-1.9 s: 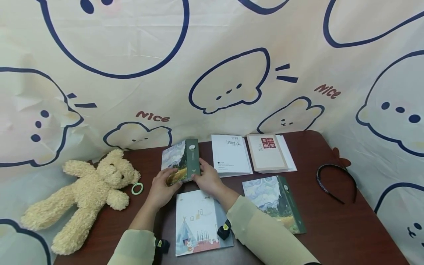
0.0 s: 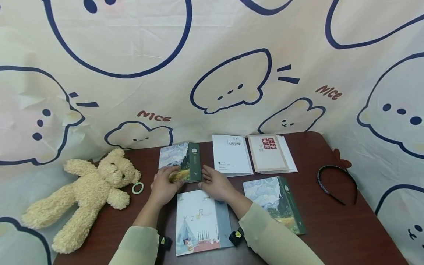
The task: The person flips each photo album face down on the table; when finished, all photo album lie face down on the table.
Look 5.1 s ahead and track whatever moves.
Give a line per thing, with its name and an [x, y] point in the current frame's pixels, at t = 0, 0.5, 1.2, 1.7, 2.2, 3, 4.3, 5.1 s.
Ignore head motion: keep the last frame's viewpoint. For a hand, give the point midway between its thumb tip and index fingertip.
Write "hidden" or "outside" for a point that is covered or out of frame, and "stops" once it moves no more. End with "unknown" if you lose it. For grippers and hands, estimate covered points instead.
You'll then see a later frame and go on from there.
white photo album: [231, 155] [231, 155] [231, 155] [231, 155] [231, 155] [229, 155] [216, 157] [212, 154]
left hand: [177, 174] [186, 172] [198, 173] [204, 170] [207, 169] [211, 168] [202, 170] [197, 165]
right hand: [197, 173] [202, 174] [214, 169] [227, 164] [234, 161] [233, 161] [221, 162] [217, 162]

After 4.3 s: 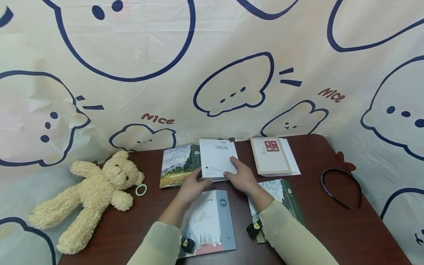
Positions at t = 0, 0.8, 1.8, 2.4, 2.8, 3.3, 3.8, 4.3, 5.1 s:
white photo album: [219, 159] [214, 156] [209, 154] [206, 154] [206, 153] [209, 153] [215, 153] [221, 154] [226, 156]
left hand: [204, 172] [199, 167] [200, 161] [201, 162] [201, 163] [203, 161] [207, 163] [214, 171] [217, 177]
right hand: [224, 164] [220, 164] [212, 166] [207, 165] [207, 160] [212, 155] [218, 154] [225, 156] [235, 157]

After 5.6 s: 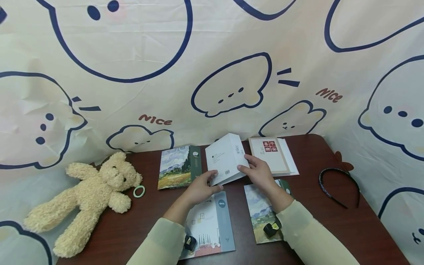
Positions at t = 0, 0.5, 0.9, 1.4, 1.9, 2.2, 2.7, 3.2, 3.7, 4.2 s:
left hand: [216, 179] [213, 178] [210, 177] [211, 176] [220, 175] [228, 174] [241, 174] [252, 173] [255, 172] [258, 171]
right hand: [238, 161] [238, 164] [236, 166] [236, 165] [242, 164] [251, 164] [270, 162] [280, 162] stops

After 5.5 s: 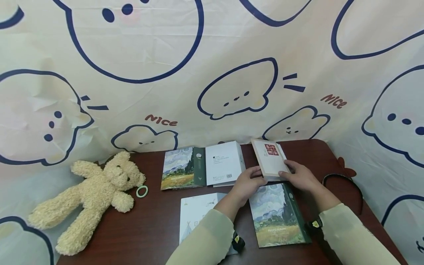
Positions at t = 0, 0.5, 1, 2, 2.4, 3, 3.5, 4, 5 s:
beige photo album with red characters: [270, 160] [267, 159] [262, 157] [256, 153] [257, 152] [263, 152] [266, 153] [268, 155] [269, 159]
left hand: [260, 173] [261, 171] [258, 167] [255, 163] [254, 163] [259, 166] [260, 172] [261, 179] [262, 183]
right hand: [278, 166] [272, 165] [266, 164] [256, 160] [258, 155] [267, 153] [271, 154] [276, 158] [284, 160]

